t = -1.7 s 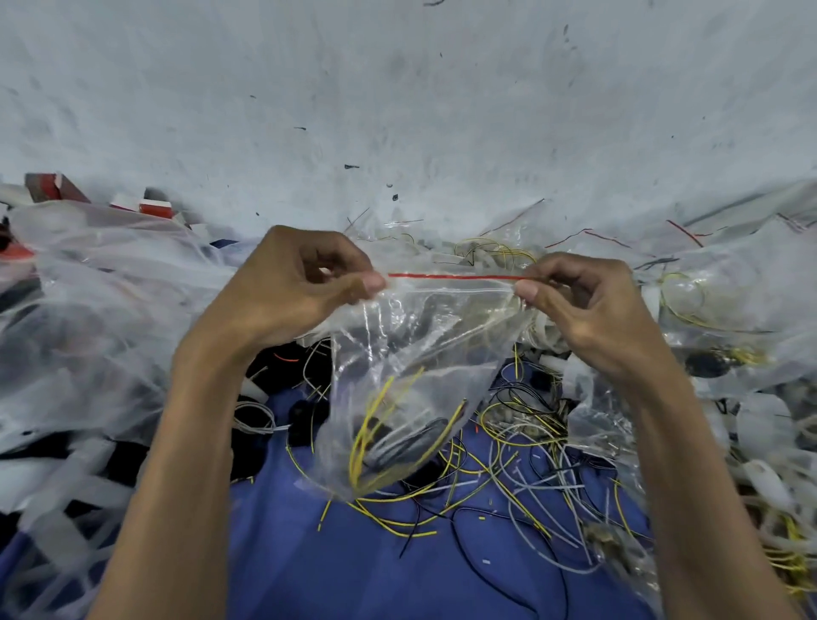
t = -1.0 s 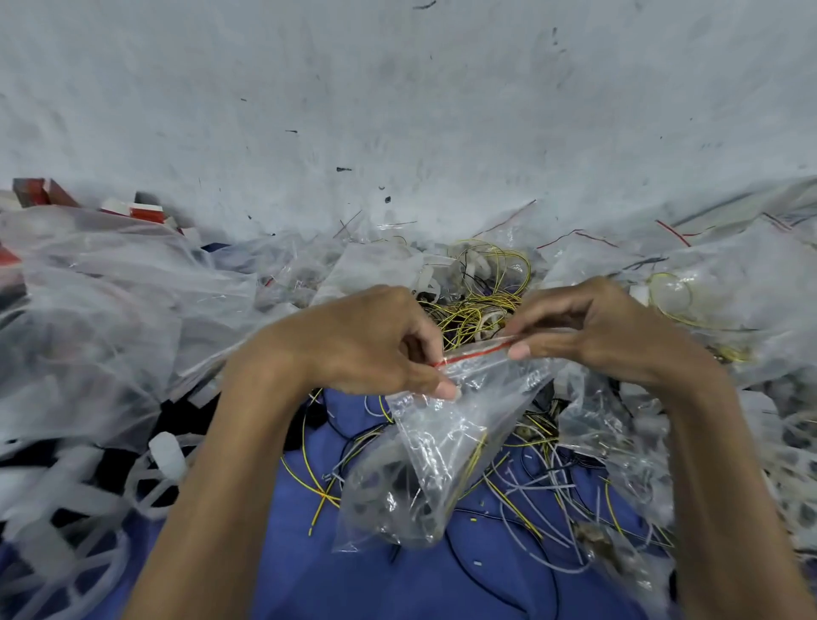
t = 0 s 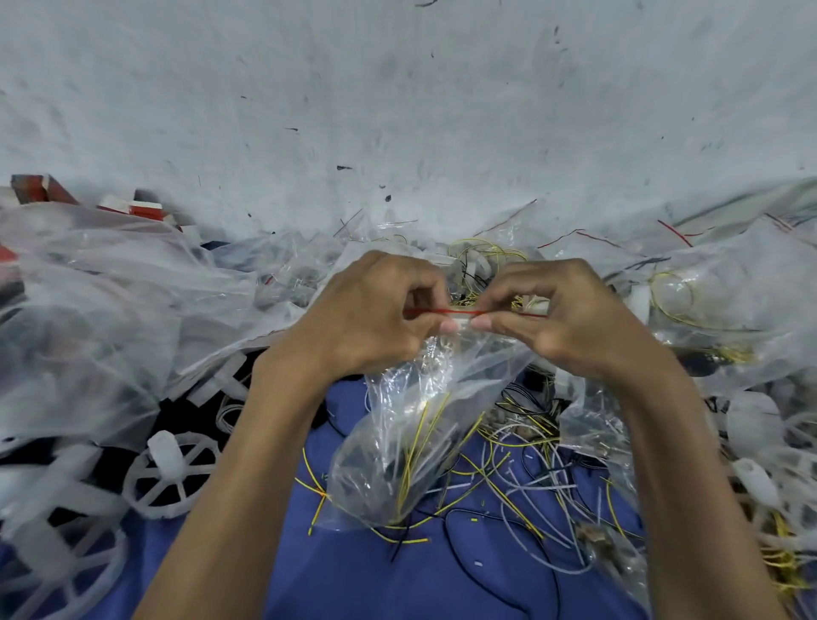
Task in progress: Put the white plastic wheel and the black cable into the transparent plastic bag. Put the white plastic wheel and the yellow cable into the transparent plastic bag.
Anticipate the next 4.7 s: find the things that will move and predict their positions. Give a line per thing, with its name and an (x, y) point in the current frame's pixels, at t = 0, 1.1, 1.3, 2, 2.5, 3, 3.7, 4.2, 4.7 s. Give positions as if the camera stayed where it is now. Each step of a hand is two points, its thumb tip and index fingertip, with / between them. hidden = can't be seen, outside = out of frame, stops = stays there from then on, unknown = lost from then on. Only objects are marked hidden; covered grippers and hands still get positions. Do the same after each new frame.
clear zip bag filled with wheel and cables: (415, 422) (410, 431) (407, 428) (406, 424) (395, 382) (397, 314) (605, 159) (668, 238) hidden
left hand: (460, 327)/(442, 326) (439, 322)/(435, 317) (441, 316)/(439, 312) (436, 309)/(432, 306) (392, 277)/(385, 277) (348, 195)/(351, 193) (346, 235)/(335, 201) (293, 312)/(288, 285) (207, 318)/(185, 291)
right hand: (467, 324)/(471, 319) (463, 308)/(441, 306) (452, 311)/(442, 308) (444, 314)/(439, 309) (488, 282)/(487, 279) (404, 401)/(419, 330) (620, 204)/(597, 221) (631, 242)/(636, 220) (491, 268)/(494, 258)

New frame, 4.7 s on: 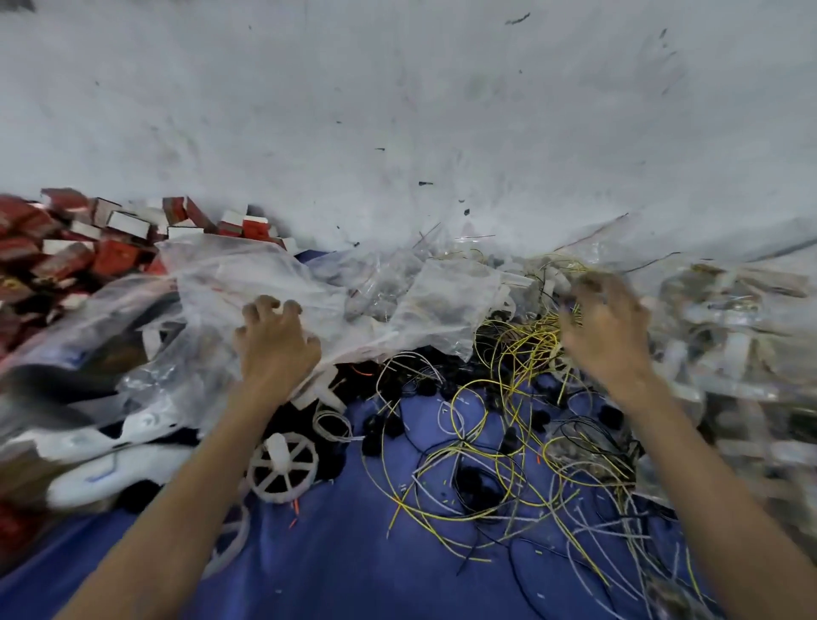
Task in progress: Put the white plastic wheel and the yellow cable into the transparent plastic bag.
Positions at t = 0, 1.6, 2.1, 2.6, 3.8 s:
clear zip bag with red strip: (236, 332) (431, 463) (423, 467) (416, 471) (482, 304)
white plastic spoked wheel: (282, 467) (282, 467) (269, 462) (462, 387) hidden
left hand: (308, 336)/(291, 312) (462, 442)/(458, 470) unknown
right hand: (569, 305)/(573, 293) (507, 449)/(527, 453) (248, 461)/(283, 431) (441, 364)/(443, 361) (502, 382)/(496, 384)

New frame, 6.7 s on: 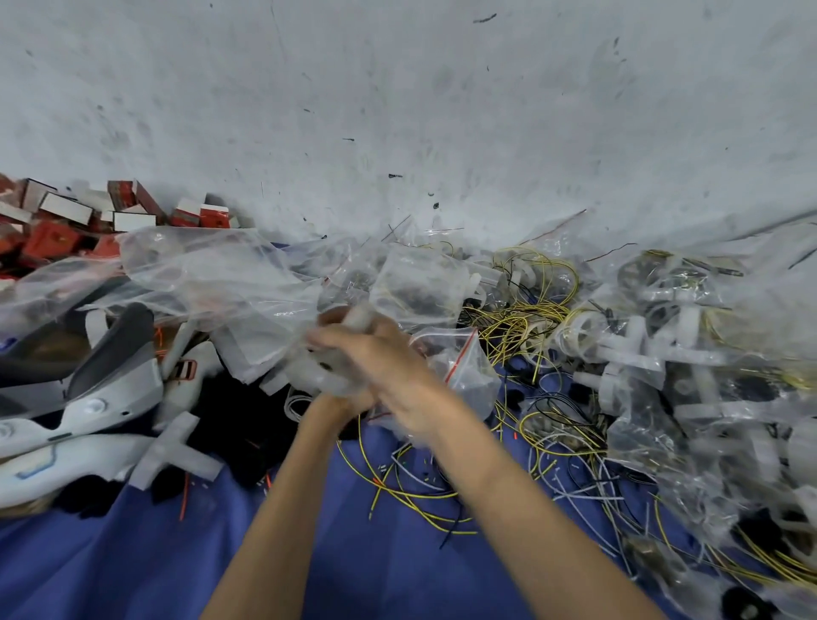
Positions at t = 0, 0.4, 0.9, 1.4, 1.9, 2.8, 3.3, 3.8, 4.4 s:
clear zip bag with red strip: (428, 377) (449, 406) (488, 393) (450, 374) (394, 385) (379, 368) (401, 371) (410, 374) (410, 374)
white plastic spoked wheel: hidden hidden hidden hidden (351, 416) (351, 405) (357, 407) (358, 399) (358, 399)
white plastic spoked wheel: (329, 358) (481, 375) hidden hidden hidden hidden hidden hidden hidden
black and yellow cable bundle: hidden hidden hidden hidden hidden (569, 419) (569, 402) (621, 277) (575, 318)
left hand: (379, 381)/(391, 395) (433, 358)/(437, 347) (483, 354)/(505, 365) (463, 361)/(470, 356) (379, 379)/(374, 360) (363, 358)/(348, 347) (399, 345)/(402, 310) (595, 361)/(562, 313) (540, 350)/(529, 384)
right hand: (300, 331)/(314, 337) (452, 377)/(443, 380) (474, 384)/(471, 396) (447, 361)/(442, 344) (490, 333)/(477, 327) (560, 391)/(550, 382) (569, 376)/(574, 366) (634, 273)/(639, 268) (589, 310)/(586, 307)

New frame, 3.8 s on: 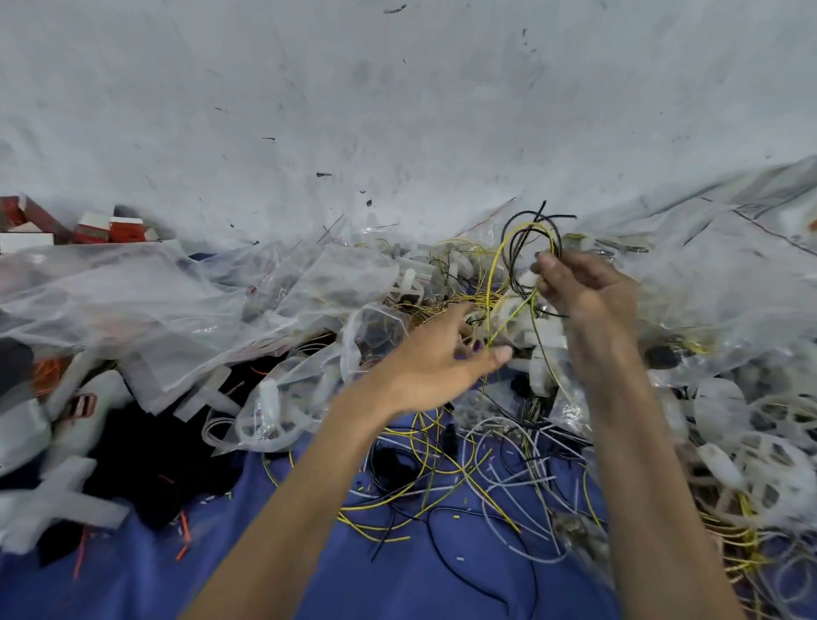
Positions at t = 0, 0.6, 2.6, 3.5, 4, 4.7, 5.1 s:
clear zip bag with red strip: (325, 384) (325, 384) (362, 382) (371, 412) (375, 408) (358, 408) (357, 407)
black and yellow cable bundle: (527, 262) (491, 307) hidden hidden hidden hidden hidden
coiled yellow cable: hidden hidden (727, 541) (727, 541) (727, 541) (641, 483) (513, 279)
left hand: (509, 349)/(480, 303) (459, 343)/(450, 378) (372, 321)/(389, 314) (420, 359)/(438, 353) (421, 356)/(438, 353) (414, 349)/(429, 344) (414, 351)/(426, 346)
right hand: (538, 258)/(542, 252) (505, 297)/(502, 295) (354, 349)/(350, 330) (666, 506)/(647, 460) (594, 464)/(585, 428) (603, 412)/(600, 418) (555, 223)/(553, 224)

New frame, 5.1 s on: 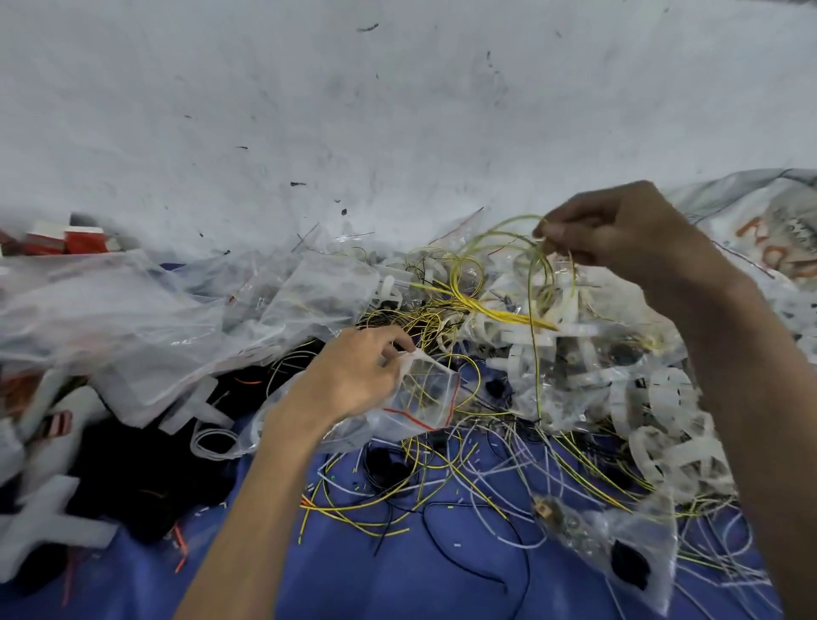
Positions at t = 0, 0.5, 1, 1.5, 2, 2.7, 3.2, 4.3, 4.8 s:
clear zip bag with red strip: (370, 403) (388, 399) (388, 399) (388, 399) (388, 399) (388, 399) (388, 399) (339, 415) (364, 416)
coiled yellow cable: (504, 281) (456, 309) (417, 287) (366, 273) (431, 281) (406, 301) (417, 358) (462, 349) hidden
left hand: (408, 352)/(418, 347) (447, 314)/(435, 293) (386, 289)/(394, 296) (337, 283)/(351, 290) (403, 298)/(416, 304) (302, 291)/(332, 301) (355, 280)/(382, 298) (406, 390)/(402, 381) (420, 340)/(410, 362)
right hand: (535, 232)/(534, 233) (480, 270)/(476, 269) (497, 298)/(492, 297) (494, 368)/(521, 378) (461, 308)/(454, 278) (494, 317)/(496, 319) (468, 286)/(465, 239) (455, 318)/(438, 342) unknown

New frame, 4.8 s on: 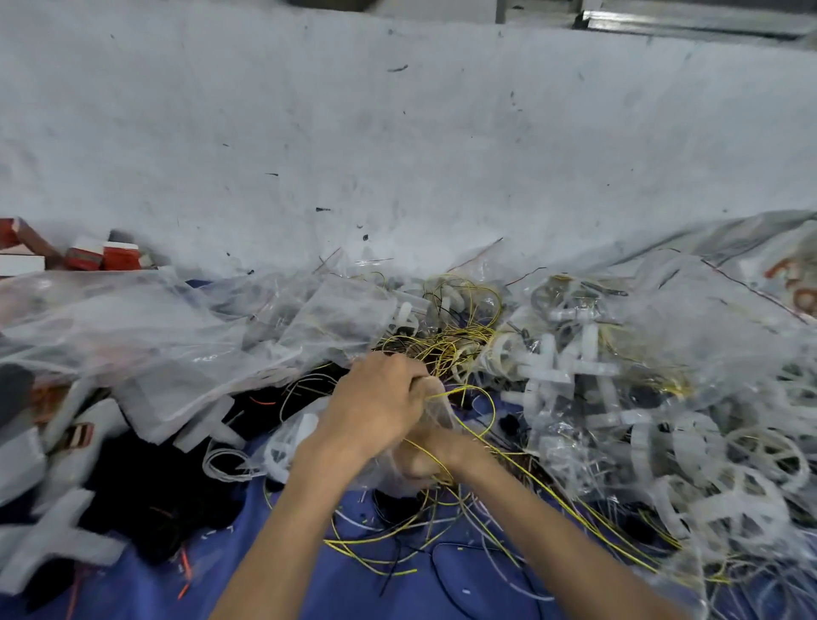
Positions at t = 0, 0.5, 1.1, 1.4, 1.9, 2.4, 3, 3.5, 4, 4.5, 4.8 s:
clear zip bag with red strip: (377, 447) (378, 416) (370, 408) (377, 414) (384, 421) (384, 419) (384, 420) (381, 419) (383, 417) (353, 398) (365, 400)
white plastic spoked wheel: (291, 447) (301, 454) (313, 463) (314, 464) (318, 472) (319, 469) (320, 468) (319, 467) (321, 467) (303, 456) (313, 459)
coiled yellow cable: hidden hidden hidden (321, 441) (329, 448) (328, 446) (326, 447) (325, 446) (327, 447) (304, 428) (317, 434)
small clear bag of parts: hidden hidden hidden (574, 457) (574, 457) (566, 451) (564, 439) (587, 408) (613, 384) (528, 385) (430, 440)
left hand: (436, 372)/(425, 394) (402, 347)/(400, 371) (389, 340)/(398, 346) (390, 338)/(393, 348) (406, 350)/(392, 366) (404, 349)/(401, 360) (403, 347)/(394, 363) (400, 346)/(391, 362) (404, 349)/(396, 364) (357, 309)/(356, 342) (378, 322)/(374, 352)

